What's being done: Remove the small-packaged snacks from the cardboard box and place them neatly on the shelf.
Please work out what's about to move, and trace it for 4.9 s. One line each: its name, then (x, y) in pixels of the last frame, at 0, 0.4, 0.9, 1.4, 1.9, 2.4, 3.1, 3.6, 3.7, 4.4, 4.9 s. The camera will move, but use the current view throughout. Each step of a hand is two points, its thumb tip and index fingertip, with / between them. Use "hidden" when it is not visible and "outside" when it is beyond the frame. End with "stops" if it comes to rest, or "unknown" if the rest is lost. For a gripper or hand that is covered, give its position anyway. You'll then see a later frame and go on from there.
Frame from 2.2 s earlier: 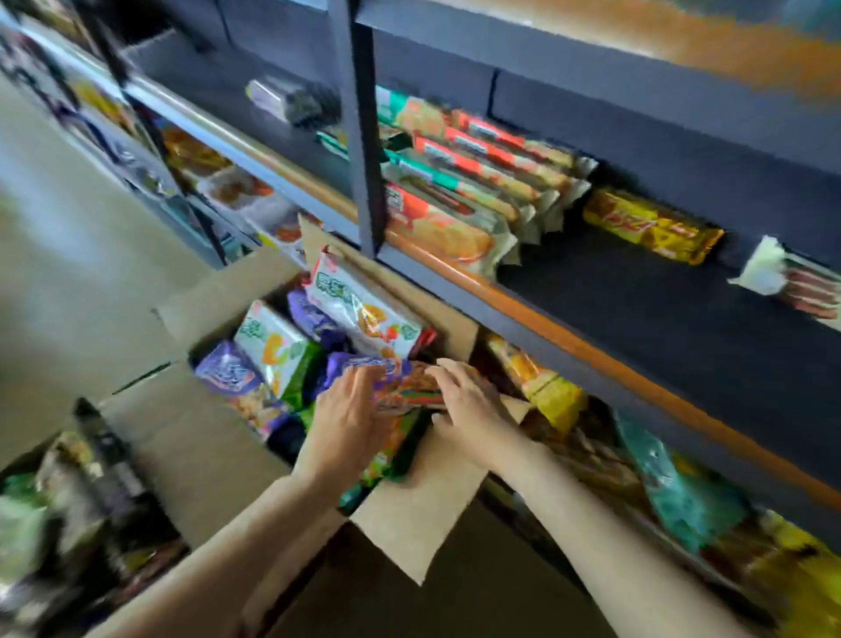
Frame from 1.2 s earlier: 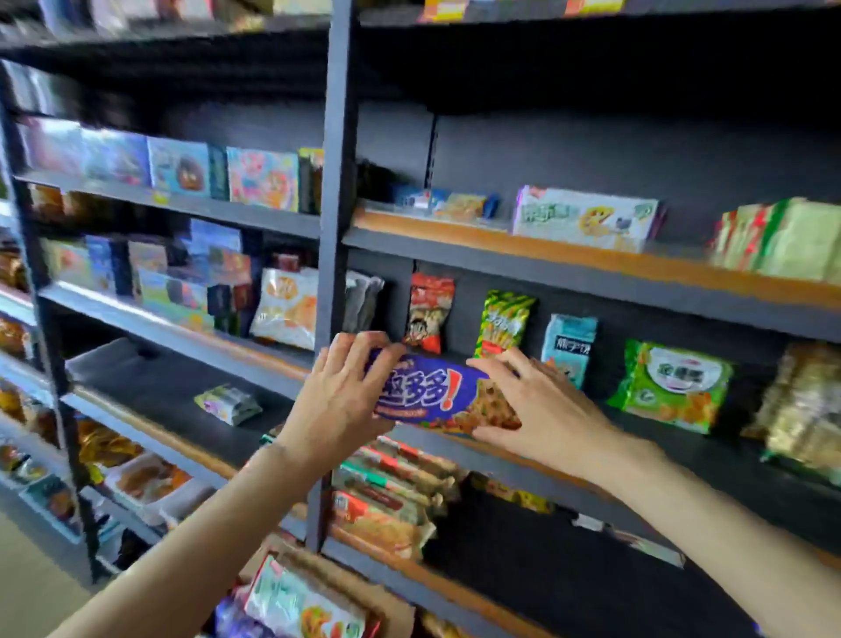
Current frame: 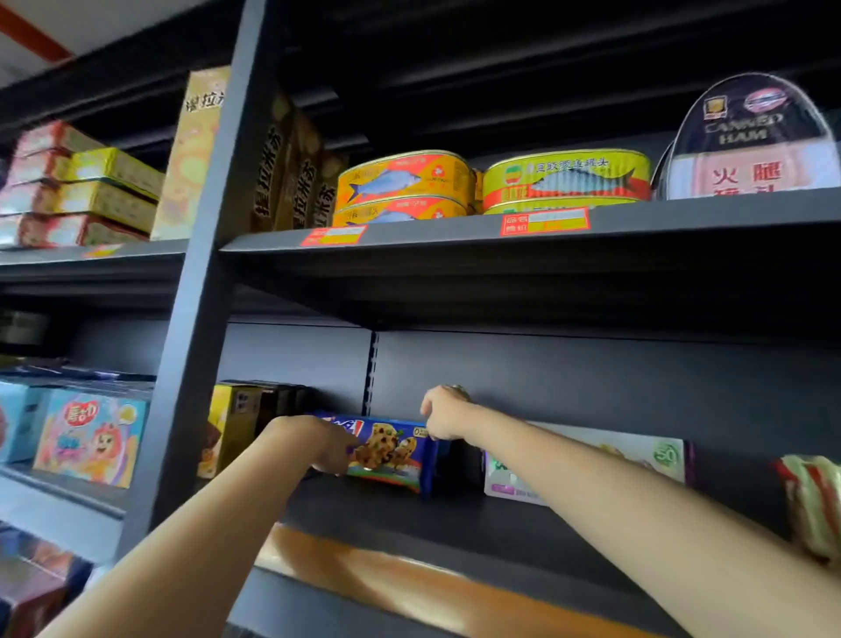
white and red strawberry biscuit pack: outside outside outside outside hidden hidden hidden hidden hidden (655, 471) (588, 476)
left hand: (340, 467)/(362, 436) (341, 415)/(363, 400) unknown
right hand: (427, 431)/(424, 411) (385, 418)/(372, 385) unknown

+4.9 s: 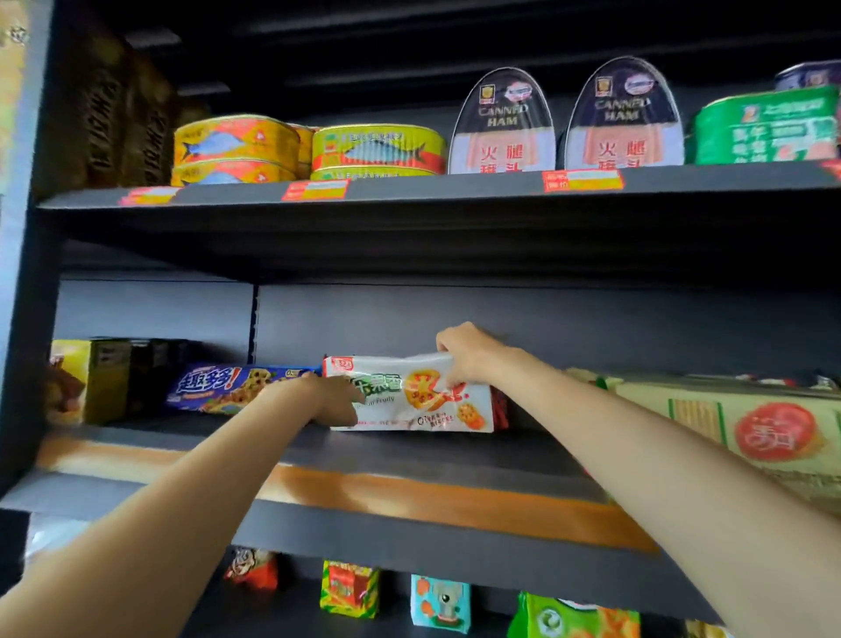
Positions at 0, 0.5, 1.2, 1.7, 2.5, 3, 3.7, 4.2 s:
white and red strawberry biscuit pack: (410, 393) (410, 404) hidden hidden hidden hidden (373, 429) (373, 429)
white and green fruit biscuit pack: hidden hidden hidden hidden hidden hidden outside (310, 358)
left hand: (352, 411)/(368, 389) (321, 376)/(339, 361) unknown
right hand: (446, 387)/(445, 363) (436, 363)/(418, 351) outside unknown

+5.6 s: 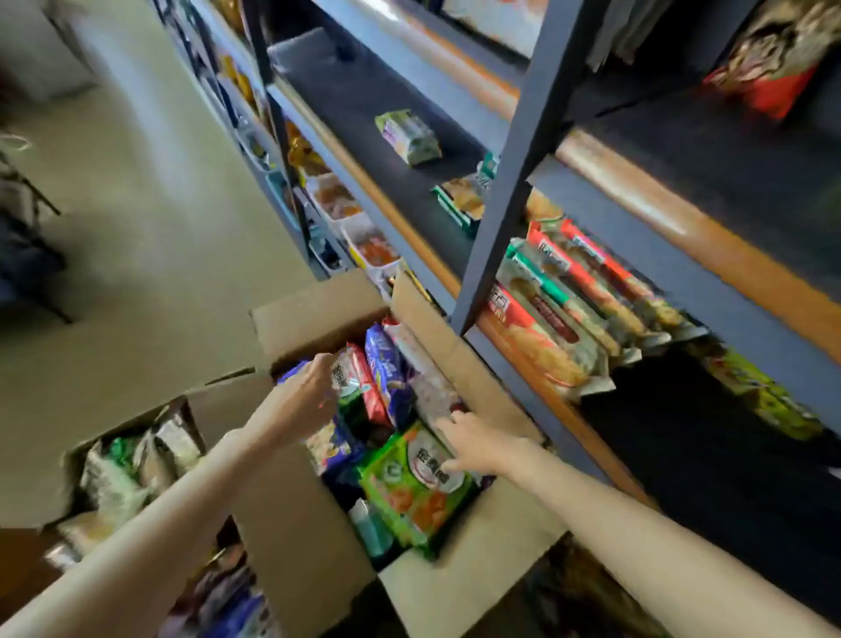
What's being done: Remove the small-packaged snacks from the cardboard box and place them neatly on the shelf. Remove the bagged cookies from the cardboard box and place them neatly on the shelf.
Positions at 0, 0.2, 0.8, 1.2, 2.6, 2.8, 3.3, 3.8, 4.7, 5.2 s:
green wheat ring biscuit bag: (417, 484) (409, 483) (389, 499) (493, 403) outside outside outside stops
green wheat ring biscuit bag: hidden hidden hidden (415, 474) (415, 474) (415, 474) (415, 474) (415, 474) (413, 477) (614, 384)
left hand: (329, 394)/(331, 362) (328, 453)/(335, 416) (307, 492)/(317, 463) (455, 410)/(453, 403) outside outside outside (309, 473)/(317, 451) (324, 443)/(322, 419) (586, 450)/(613, 377)
right hand: (437, 464)/(439, 420) (400, 516)/(425, 441) (355, 539)/(402, 447) (421, 531)/(500, 348) unknown

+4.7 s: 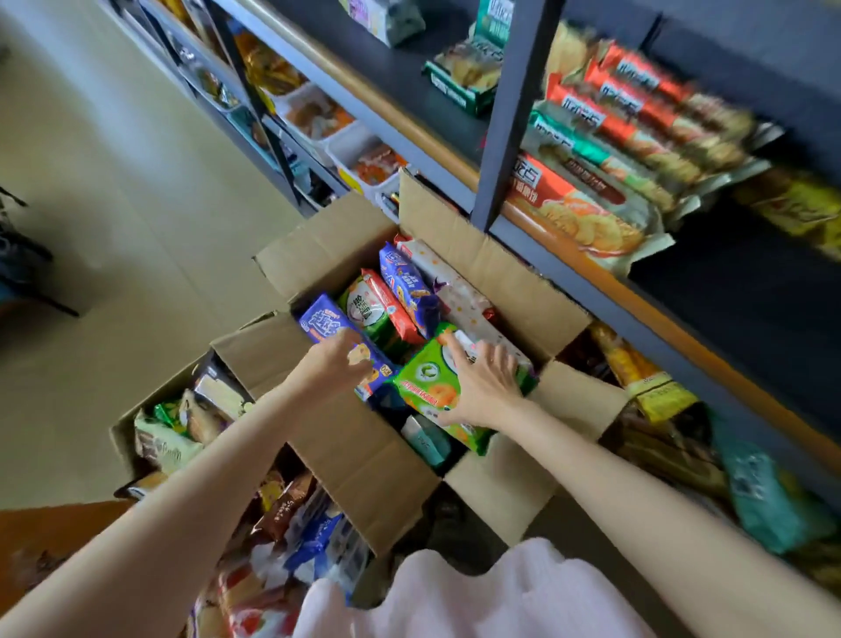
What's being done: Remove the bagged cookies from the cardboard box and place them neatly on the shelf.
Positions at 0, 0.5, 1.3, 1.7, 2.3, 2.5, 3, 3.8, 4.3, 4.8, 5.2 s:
green wheat ring biscuit bag: (459, 387) (709, 212) outside outside stops
left hand: (368, 363)/(359, 341) (729, 245)/(762, 139) unknown
right hand: (430, 414)/(449, 325) outside unknown

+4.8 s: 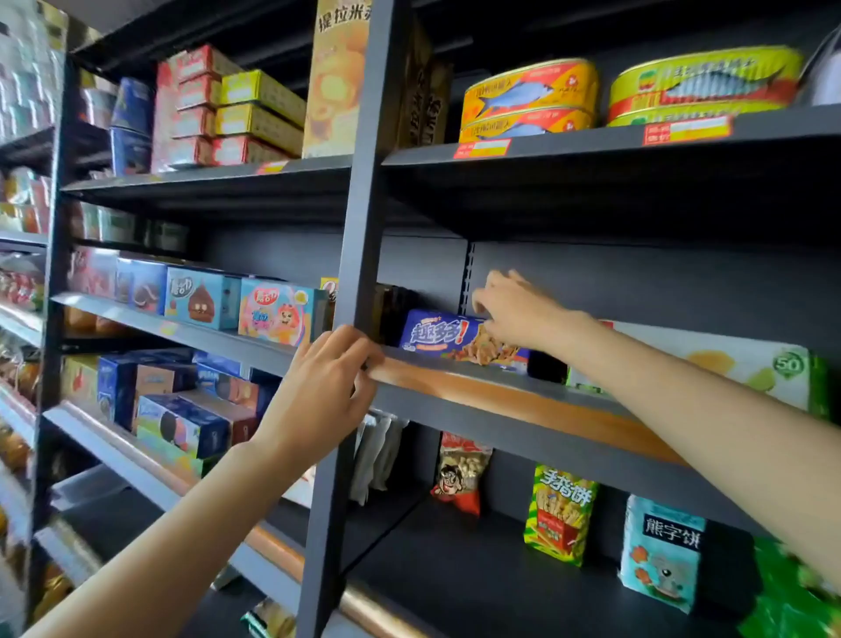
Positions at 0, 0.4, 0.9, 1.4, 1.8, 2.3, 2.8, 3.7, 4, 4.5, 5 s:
purple chocolate chip cookie pack: outside outside outside outside (278, 602) (494, 308) (473, 347) (477, 350) (479, 348) (456, 347) hidden
left hand: (366, 374)/(374, 369) outside outside outside outside/(236, 533) (301, 473)/(317, 413) (299, 545)/(309, 493) (341, 437)/(355, 405) (424, 353)/(421, 321) (392, 365)/(393, 337) outside
right hand: (491, 313)/(484, 312) outside outside outside outside/(333, 555) (548, 329)/(540, 271) (522, 363)/(515, 357) (494, 356)/(498, 307) (529, 373)/(513, 326) (489, 373)/(496, 330) outside

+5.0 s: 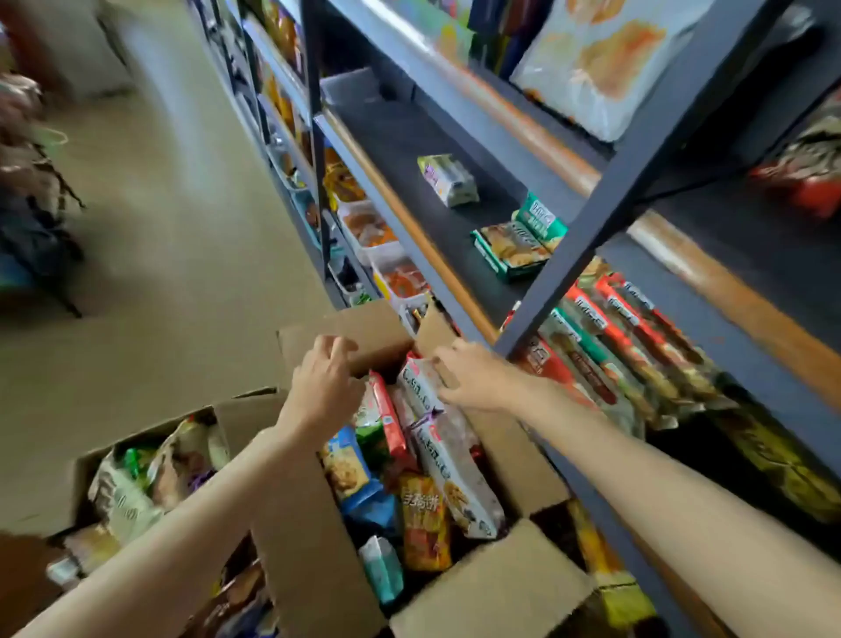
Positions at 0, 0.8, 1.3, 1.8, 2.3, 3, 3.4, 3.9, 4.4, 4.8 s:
red chocolate chip cookie pack: (390, 421) (414, 379) outside hidden outside outside outside stops
white and purple blueberry biscuit pack: (457, 475) (457, 475) (457, 475) (457, 475) (457, 475) (457, 475) (457, 475) (455, 474) (446, 450) (750, 513)
left hand: (355, 377)/(352, 349) (362, 410)/(368, 330) (824, 374)/(784, 262) unknown
right hand: (437, 383)/(440, 356) (455, 373)/(440, 360) outside unknown

